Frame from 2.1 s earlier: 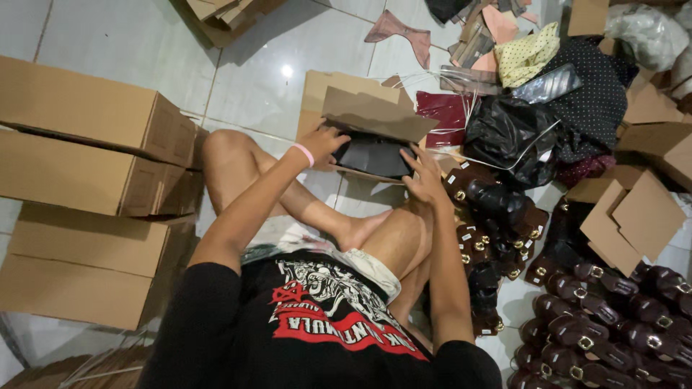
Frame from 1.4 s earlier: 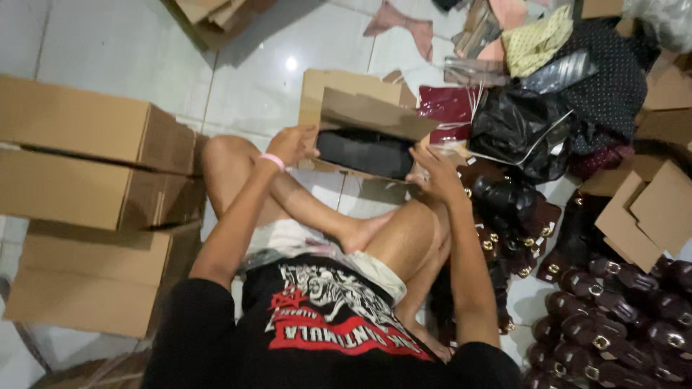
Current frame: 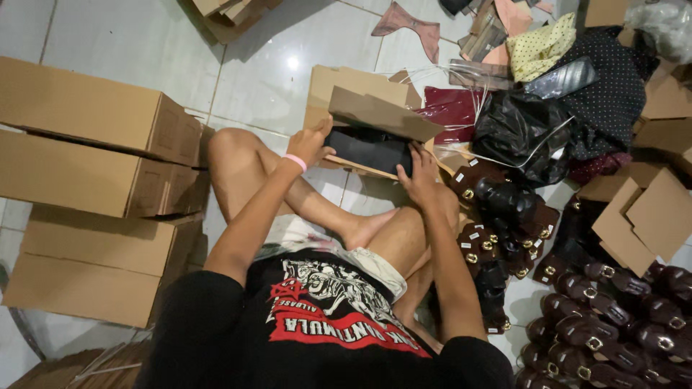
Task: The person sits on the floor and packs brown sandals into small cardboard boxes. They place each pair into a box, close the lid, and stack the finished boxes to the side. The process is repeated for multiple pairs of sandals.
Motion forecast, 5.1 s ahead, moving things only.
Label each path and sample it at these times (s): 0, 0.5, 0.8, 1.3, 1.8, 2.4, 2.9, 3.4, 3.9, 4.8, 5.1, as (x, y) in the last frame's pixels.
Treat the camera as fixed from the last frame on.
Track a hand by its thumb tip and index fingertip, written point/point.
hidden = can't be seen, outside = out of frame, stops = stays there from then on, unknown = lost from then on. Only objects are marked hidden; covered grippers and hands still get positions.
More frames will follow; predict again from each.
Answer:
small cardboard shoe box: (378, 130) (371, 128) (369, 138) (376, 141) (379, 142) (377, 144) (376, 138) (174, 199) (126, 202) (92, 240) (92, 240)
small cardboard shoe box: hidden hidden hidden hidden hidden hidden hidden (361, 149) (361, 149) (372, 140) (396, 133)
left hand: (335, 153)/(331, 113) (339, 159)/(330, 114) (338, 153)/(314, 115) (340, 159)/(345, 147) (345, 164)/(350, 159) (345, 169)/(352, 163) (347, 169)/(341, 154) (175, 226)/(140, 217) (108, 234)/(95, 231) (343, 153)/(352, 149) (346, 162)/(345, 135)
right hand: (395, 166)/(410, 141) (371, 112)/(379, 71) (372, 143)/(363, 120) (388, 175)/(372, 152) (397, 182)/(385, 163) (392, 180)/(382, 168) (380, 169)/(389, 125) (307, 223)/(313, 183) (316, 217)/(310, 208) (352, 202)/(356, 186) (396, 178)/(405, 165)

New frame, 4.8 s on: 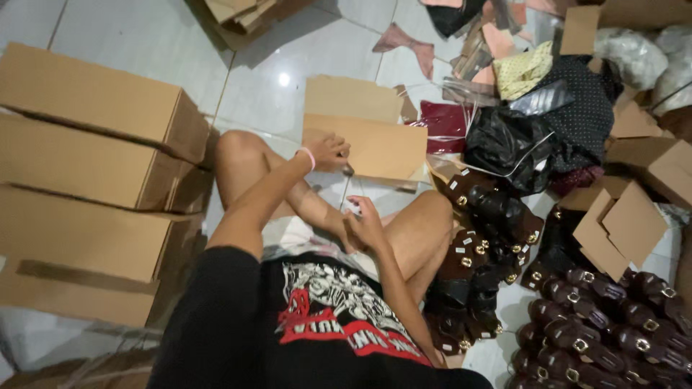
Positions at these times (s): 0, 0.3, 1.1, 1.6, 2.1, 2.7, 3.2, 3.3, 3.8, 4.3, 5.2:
small cardboard shoe box: (370, 149) (395, 142) (381, 151) (379, 153) (379, 155) (380, 154) (385, 140) (382, 139) (398, 145) stops
brown sandal with black sole: hidden hidden hidden hidden hidden hidden hidden hidden (552, 228) (552, 228) (365, 163)
brown sandal with black sole: (549, 257) (549, 257) (549, 257) (549, 257) (549, 257) (549, 257) (549, 257) (549, 257) (549, 257) (570, 258) (444, 199)
left hand: (340, 161)/(348, 158) (345, 168)/(346, 142) (346, 154)/(349, 150) (343, 151)/(351, 140) (346, 154)/(349, 135) (354, 155)/(343, 140) (328, 95)/(331, 94) (331, 87)/(332, 96) (244, 113)/(245, 110) (253, 123)/(255, 124) (338, 152)/(342, 137)
right hand: (348, 209)/(352, 194) (391, 187)/(400, 174) (404, 166)/(414, 153) (393, 165)/(395, 158) (422, 147)/(419, 135) (393, 163)/(414, 146) (394, 186)/(414, 161) (389, 190)/(397, 163) (527, 284)/(514, 284) (532, 273)/(535, 270) (465, 227)/(465, 215)

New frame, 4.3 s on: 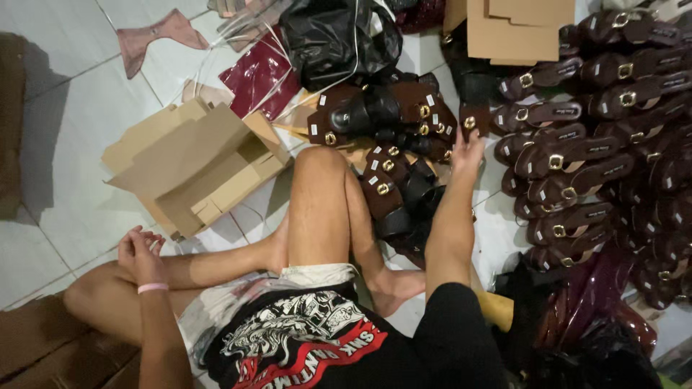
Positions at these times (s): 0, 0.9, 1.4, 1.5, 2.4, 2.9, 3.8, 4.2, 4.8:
small cardboard shoe box: (203, 173) (203, 173) (203, 173) (203, 173) (203, 173) (203, 173) (194, 168) (199, 168) (188, 171)
brown sandal with black sole: (461, 59) (247, 170) (267, 159) (246, 166) hidden hidden hidden hidden hidden
brown sandal with black sole: (472, 99) (298, 168) (334, 164) (297, 168) (261, 156) (265, 157) (247, 164) stops
left hand: (131, 228)/(138, 223) (208, 191)/(199, 175) (242, 177)/(230, 155) (246, 170)/(248, 157) (251, 185)/(241, 165) (245, 179)/(237, 149) (213, 190)/(192, 160) (228, 194)/(197, 161) (240, 192)/(196, 161)
right hand: (483, 118)/(487, 109) (374, 146)/(366, 134) (409, 153)/(404, 137) (381, 140)/(378, 126) (311, 143)/(302, 139) (307, 148)/(297, 134) (310, 146)/(296, 114) (307, 156)/(291, 121) (278, 153)/(269, 120)

